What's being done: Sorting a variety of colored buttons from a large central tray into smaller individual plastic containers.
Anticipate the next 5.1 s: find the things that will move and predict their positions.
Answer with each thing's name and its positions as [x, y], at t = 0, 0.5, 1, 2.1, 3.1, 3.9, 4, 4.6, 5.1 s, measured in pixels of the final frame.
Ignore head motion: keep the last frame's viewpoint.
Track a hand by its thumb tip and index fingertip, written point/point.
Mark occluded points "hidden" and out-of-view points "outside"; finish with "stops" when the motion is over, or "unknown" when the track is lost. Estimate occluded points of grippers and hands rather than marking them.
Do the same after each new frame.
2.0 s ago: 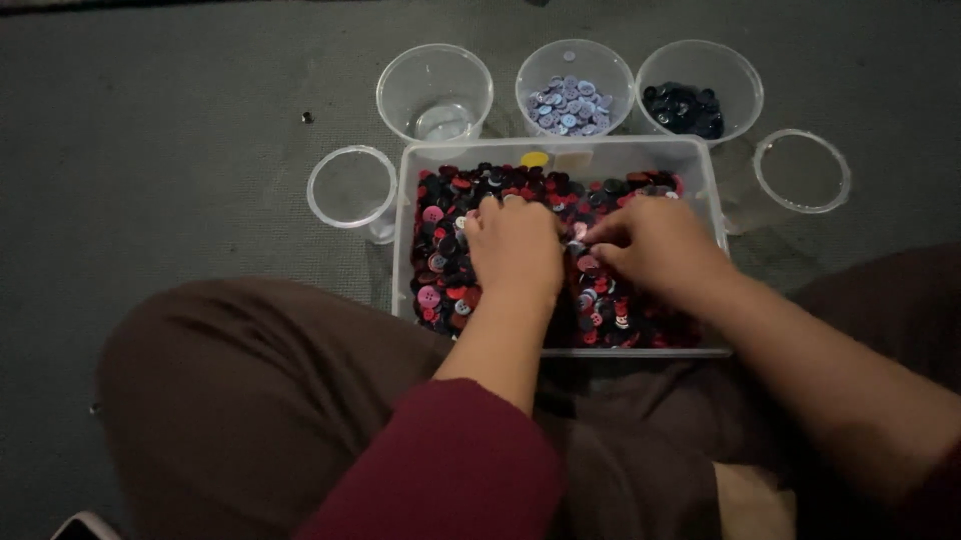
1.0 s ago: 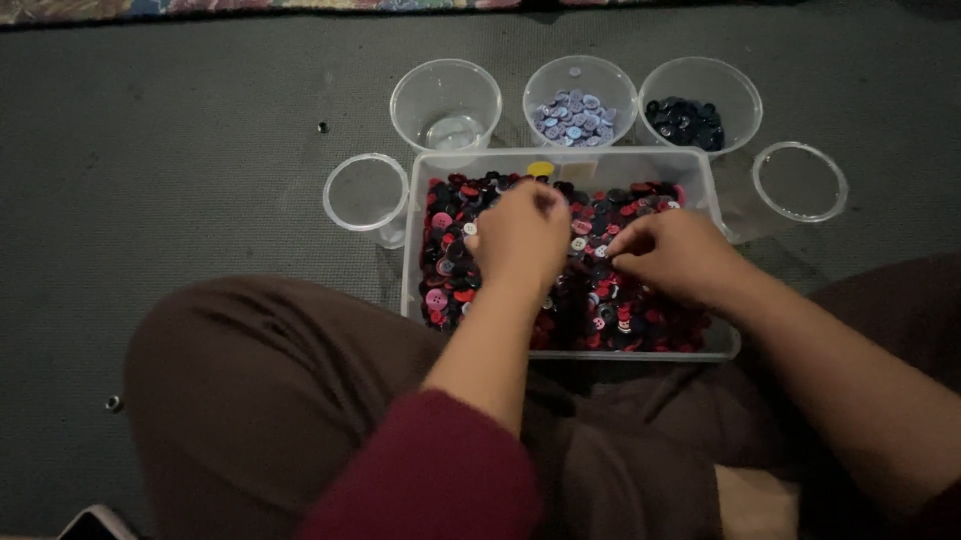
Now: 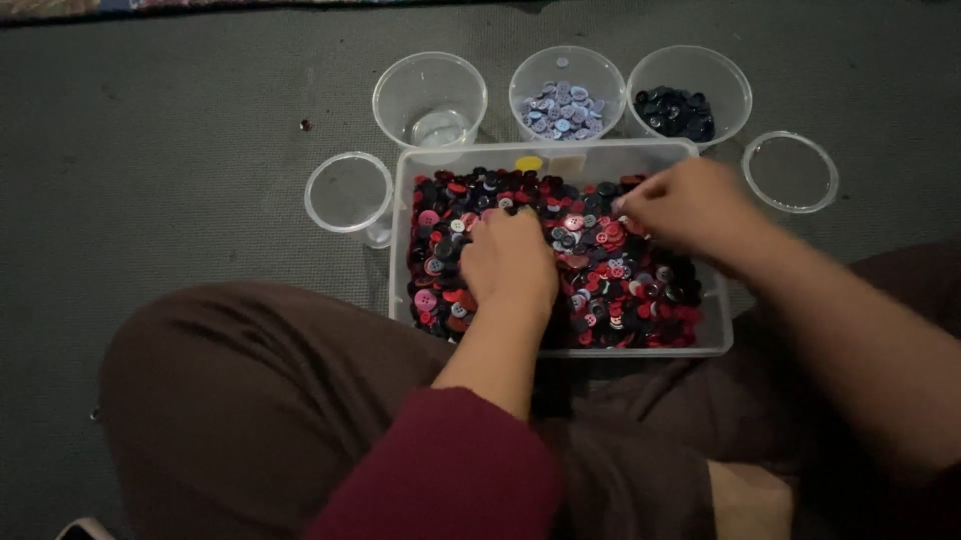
left hand: [529, 245]/[527, 233] [559, 250]/[543, 232] [545, 241]/[537, 243] [543, 261]/[539, 254] [534, 231]/[535, 238] [527, 233]/[522, 224] [521, 227]/[521, 227] [504, 155]/[507, 163] [513, 226]/[511, 223]
right hand: [627, 212]/[628, 217] [620, 209]/[613, 211] [630, 277]/[623, 264] [602, 217]/[602, 210] [598, 138]/[595, 139] [643, 219]/[635, 213] [649, 223]/[639, 218] [602, 274]/[598, 261] [596, 312]/[586, 297]

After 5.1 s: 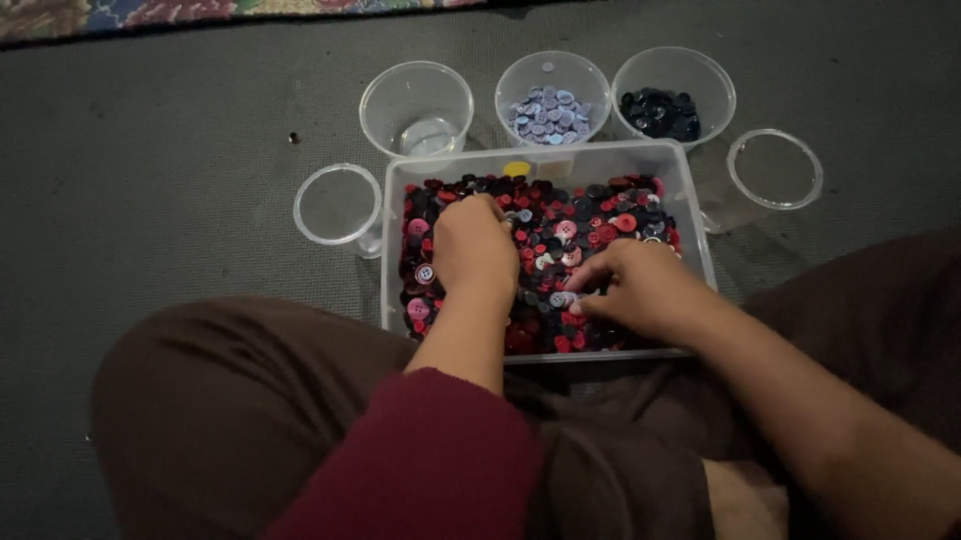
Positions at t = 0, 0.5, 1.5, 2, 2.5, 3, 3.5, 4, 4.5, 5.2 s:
round lavender button: [563, 300] [587, 265] hidden hidden hidden hidden hidden hidden hidden hidden
small pale blue button: [524, 216] [539, 166] hidden hidden hidden hidden hidden hidden hidden hidden
left hand: [501, 229]/[500, 227] [532, 175]/[537, 178] [542, 330]/[460, 265] [534, 229]/[506, 210] [558, 249]/[568, 234] [457, 248]/[448, 241] [498, 284]/[490, 267] [523, 277]/[524, 262] [534, 271]/[519, 260] [529, 259]/[520, 262]
right hand: [586, 312]/[576, 297] [597, 268]/[599, 271] [598, 346]/[626, 299] [611, 222]/[619, 213] [572, 264]/[555, 227] [662, 276]/[636, 250] [605, 257]/[599, 239] [584, 252]/[577, 236] [593, 208]/[589, 200] [596, 260]/[589, 245]

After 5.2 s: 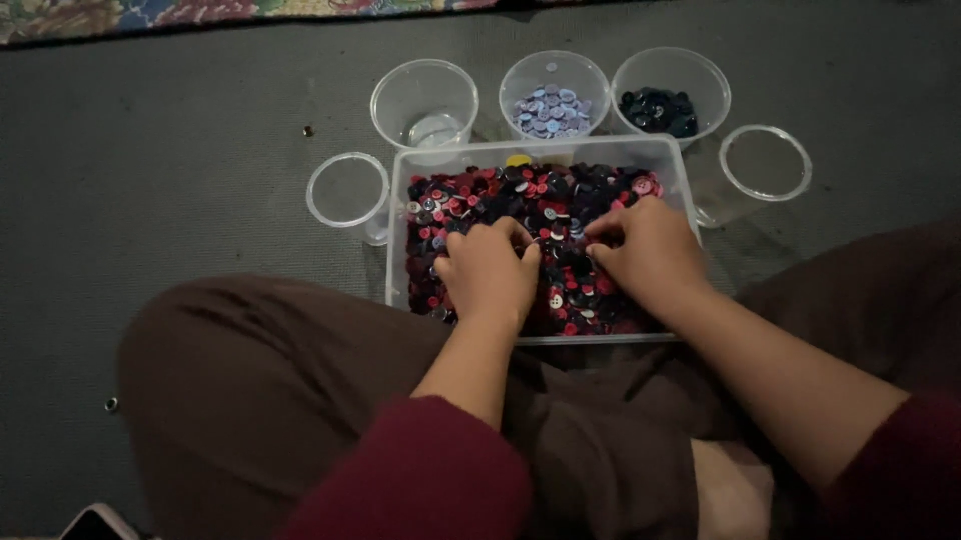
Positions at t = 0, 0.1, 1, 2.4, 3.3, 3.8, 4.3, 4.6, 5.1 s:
left hand: [535, 250]/[526, 253] [536, 246]/[527, 252] [498, 238]/[491, 235] [513, 227]/[508, 226] [501, 249]/[495, 248] [525, 254]/[509, 286] [496, 237]/[501, 254] [525, 264]/[534, 253] [520, 262]/[516, 252]
right hand: [599, 252]/[593, 237] [600, 255]/[593, 244] [597, 256]/[599, 245] [598, 211]/[601, 212] [612, 111]/[620, 75] [575, 312]/[542, 320] [636, 255]/[603, 233] [584, 295]/[571, 284] [605, 260]/[586, 243]

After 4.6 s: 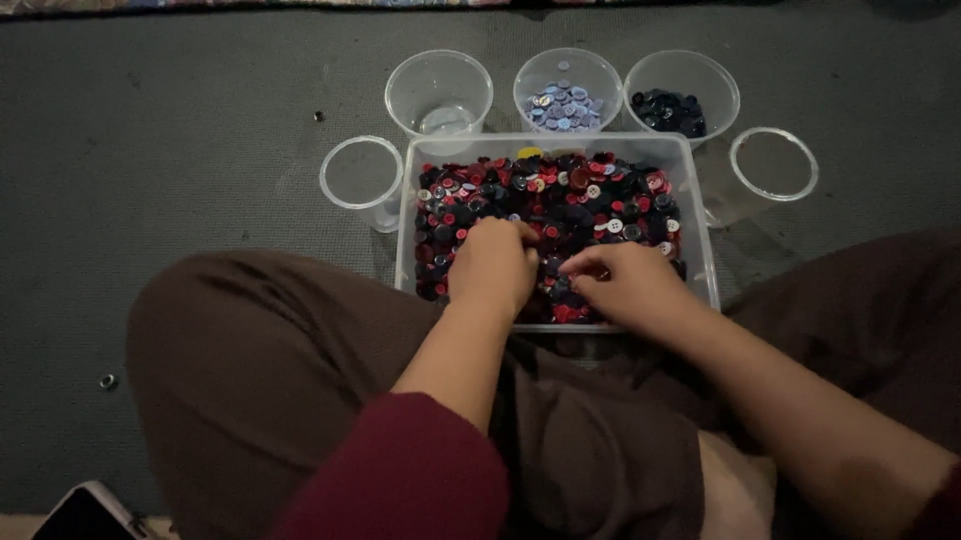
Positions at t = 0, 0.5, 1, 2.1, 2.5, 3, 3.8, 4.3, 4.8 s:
small pale blue button: hidden hidden hidden hidden [492, 205] [534, 106] hidden hidden hidden
left hand: [525, 254]/[532, 245] [518, 253]/[515, 243] [532, 156]/[536, 163] [466, 203]/[469, 198] [487, 210]/[484, 208] [527, 115]/[519, 114] [574, 268]/[493, 259] [503, 204]/[480, 188] [533, 252]/[512, 237]
right hand: [580, 287]/[568, 276] [602, 254]/[583, 237] [605, 271]/[580, 254] [561, 242]/[566, 236] [584, 174]/[579, 173] [630, 221]/[618, 199] [532, 283]/[572, 286] [658, 216]/[640, 193] [611, 303]/[615, 303]

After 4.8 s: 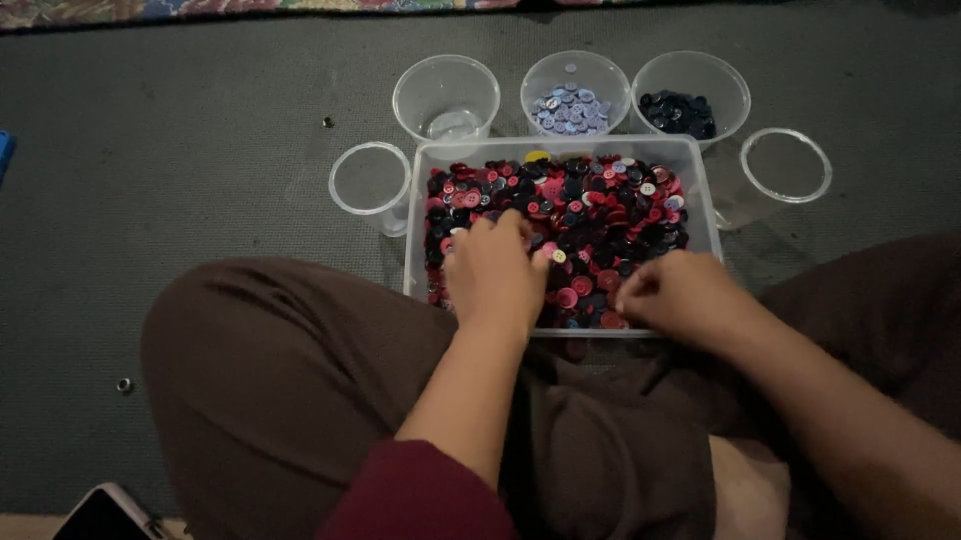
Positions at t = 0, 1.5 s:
left hand: [543, 255]/[523, 240] [567, 280]/[565, 274]
right hand: [623, 307]/[627, 307] [641, 246]/[633, 227]

